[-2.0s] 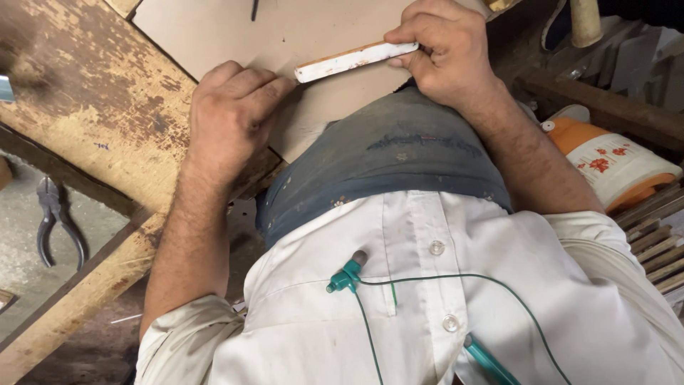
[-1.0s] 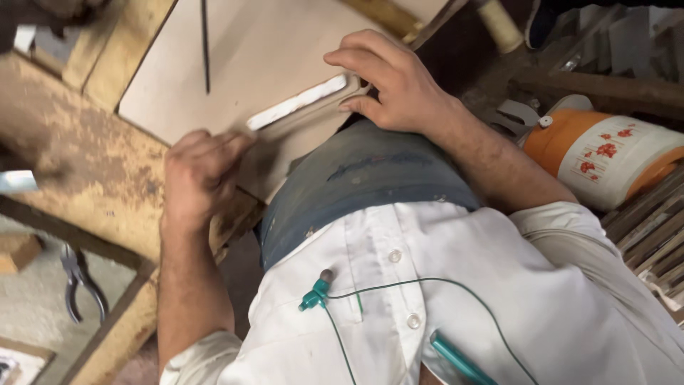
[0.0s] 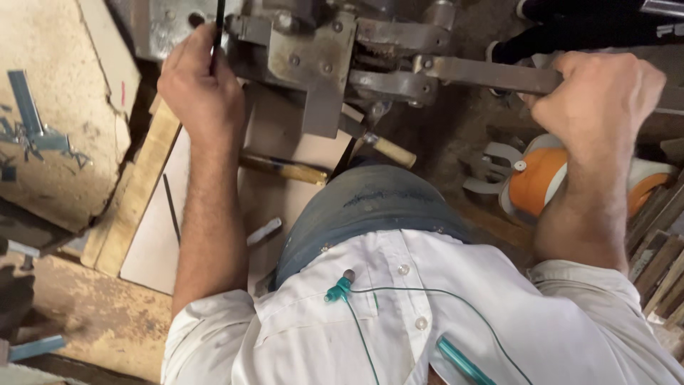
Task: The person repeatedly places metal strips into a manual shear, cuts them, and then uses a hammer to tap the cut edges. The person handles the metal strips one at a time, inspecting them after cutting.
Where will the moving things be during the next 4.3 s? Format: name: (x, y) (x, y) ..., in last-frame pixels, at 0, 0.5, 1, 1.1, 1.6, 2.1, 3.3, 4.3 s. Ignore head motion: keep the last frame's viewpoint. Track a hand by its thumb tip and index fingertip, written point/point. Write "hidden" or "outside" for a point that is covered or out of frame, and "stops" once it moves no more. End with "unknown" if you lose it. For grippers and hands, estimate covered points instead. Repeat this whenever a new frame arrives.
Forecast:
dark steel strip: (219, 27) (224, 3) (220, 1) (226, 3) (222, 3) (222, 9) (258, 197) (231, 226)
steel shear lever handle: (502, 76) (516, 88) (509, 84) (513, 90) (508, 89) (506, 87) hidden hidden
left hand: (215, 52)/(214, 25) (220, 42)/(213, 13) (222, 42)/(215, 16) (223, 42)/(216, 16) (222, 36)/(215, 11) (226, 35)/(223, 11) (230, 225)/(243, 217) (273, 230)/(267, 218)
right hand: (527, 88)/(558, 75) (556, 106)/(577, 96) (548, 107)/(564, 94) (550, 117)/(568, 100) (548, 117)/(563, 100) (537, 117)/(558, 100) (412, 145)/(421, 134) (305, 230)/(291, 221)

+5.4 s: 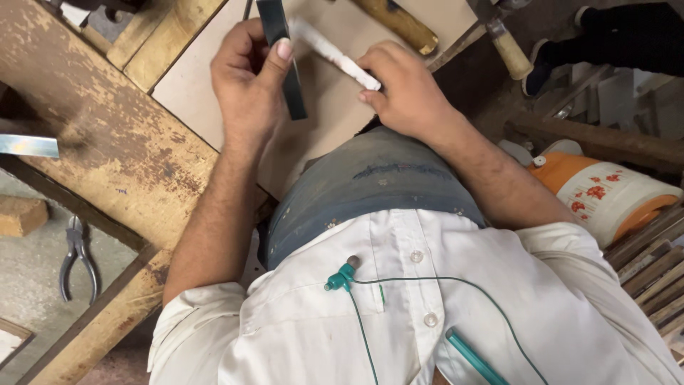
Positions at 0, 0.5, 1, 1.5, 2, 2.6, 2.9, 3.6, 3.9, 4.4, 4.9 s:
white wooden template stick: (336, 56) (314, 55) (314, 55) (314, 55) (314, 55) (314, 55) (314, 55) (320, 53) (307, 61) (321, 53) (322, 42)
dark steel strip: (282, 59) outside outside outside outside outside outside (273, 75) (292, 63) (307, 60) (309, 49)
steel shear lever handle: hidden hidden (648, 50) (652, 58) (641, 60) (632, 57) outside stops
left hand: (290, 43)/(278, 28) outside outside outside outside outside outside (242, 35)/(253, 37) (270, 32)/(274, 33) (281, 22)/(292, 25) (280, 9)/(294, 13)
right hand: (358, 100)/(358, 67) (608, 16)/outside (682, 85)/outside (660, 83)/outside (664, 83)/outside (633, 86)/(668, 90) (596, 18)/outside (317, 71)/(319, 36) (301, 90)/(303, 39) (317, 107)/(322, 23) (318, 104)/(320, 11)

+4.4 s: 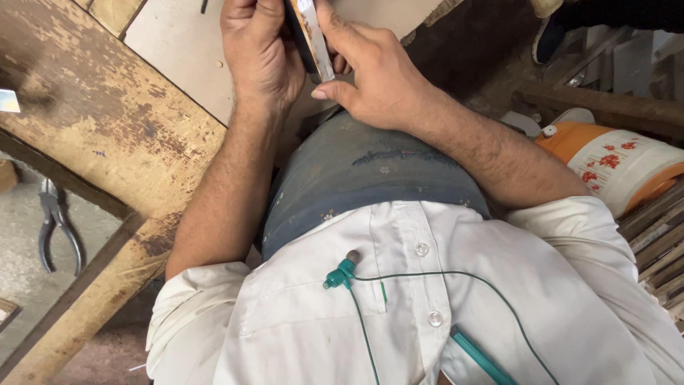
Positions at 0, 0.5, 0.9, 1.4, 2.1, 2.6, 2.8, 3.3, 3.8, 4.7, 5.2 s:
white wooden template stick: (313, 34) (315, 20) (311, 18) (332, 11) outside outside hidden hidden hidden hidden outside
dark steel strip: (298, 37) (301, 25) (295, 18) (317, 12) outside outside outside outside outside outside outside
wooden-handled hammer: outside outside outside outside (402, 34) (643, 135) outside outside outside outside outside
left hand: outside outside outside (315, 4)/outside outside outside outside outside outside outside outside
right hand: (311, 94)/outside (312, 90)/outside (313, 98)/outside (325, 89)/outside (408, 82)/(391, 28) (596, 162)/(651, 127) outside outside outside outside outside

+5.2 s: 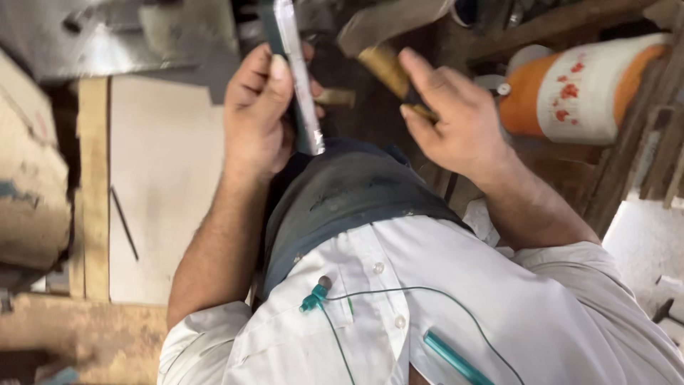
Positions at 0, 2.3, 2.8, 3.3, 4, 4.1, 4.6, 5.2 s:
white wooden template stick: (299, 77) (204, 214) (208, 227) stops
dark steel strip: (286, 75) (233, 215) (144, 125) hidden hidden hidden hidden (88, 40)
wooden-handled hammer: (390, 73) (224, 147) stops
left hand: (281, 69)/(300, 59) (202, 248)/(203, 241) (142, 149)/(137, 147) (112, 28)/(106, 43) (109, 11)/(97, 4) (104, 17)/outside (106, 35)/(101, 6) (93, 61)/(76, 48)
right hand: (406, 109)/(409, 52) (237, 185)/(207, 191) unknown

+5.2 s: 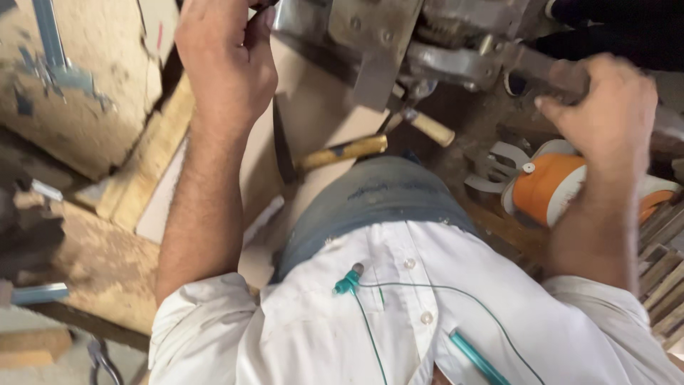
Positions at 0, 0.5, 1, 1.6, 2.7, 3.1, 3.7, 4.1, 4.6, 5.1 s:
white wooden template stick: (263, 219) (263, 219) (272, 222) (260, 211) (306, 166) (332, 159) stops
dark steel strip: (267, 5) (250, 168) (247, 252) (216, 215) (283, 172) (281, 99) (313, 17) outside outside outside
wooden-handled hammer: (331, 155) (322, 150) (360, 113) stops
steel shear lever handle: (556, 73) (551, 84) hidden hidden hidden hidden (627, 58) (649, 71) (630, 84) (636, 85)
left hand: (255, 24)/(257, 10) (231, 213)/(239, 218) (230, 246)/(227, 246) (257, 224)/(211, 214) (272, 160)/(263, 153) (285, 108)/(275, 97) unknown
right hand: (547, 98)/(586, 75) (341, 161)/(343, 139) (319, 202)/(288, 183) (303, 201)/(276, 198) (341, 206)/(333, 172) (383, 145)/(384, 114) (628, 88)/(670, 68) (676, 107)/outside (667, 121)/(676, 92) (664, 124)/(682, 104)

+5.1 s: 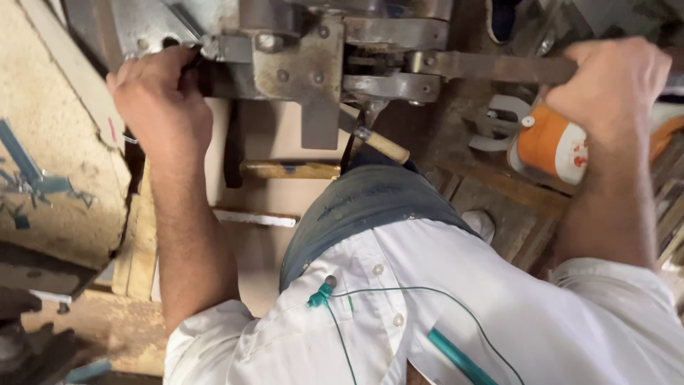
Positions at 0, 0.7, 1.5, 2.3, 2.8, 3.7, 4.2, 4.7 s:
white wooden template stick: (254, 218) (254, 218) (254, 218) (254, 218) (220, 202) (196, 221) (200, 218) (210, 209)
dark steel strip: (197, 45) (183, 196) (169, 283) (178, 256) (175, 252) (193, 220) (192, 222) (199, 218)
steel shear lever handle: (510, 67) (468, 90) hidden hidden hidden hidden hidden hidden
left hand: (177, 87)/(188, 65) (190, 200)/(168, 199) (155, 284)/(148, 280) (165, 255)/(159, 252) (152, 250)/(152, 241) (156, 213)/(163, 203) (155, 213)/(165, 204) (164, 209)/(179, 199)
right hand: (553, 95)/(565, 70) (337, 183)/(336, 165) (313, 206)/(314, 180) (323, 209)/(326, 184) (246, 211)/(233, 190) (229, 251)/(192, 209) (239, 251)/(194, 206) (248, 239)/(210, 197)

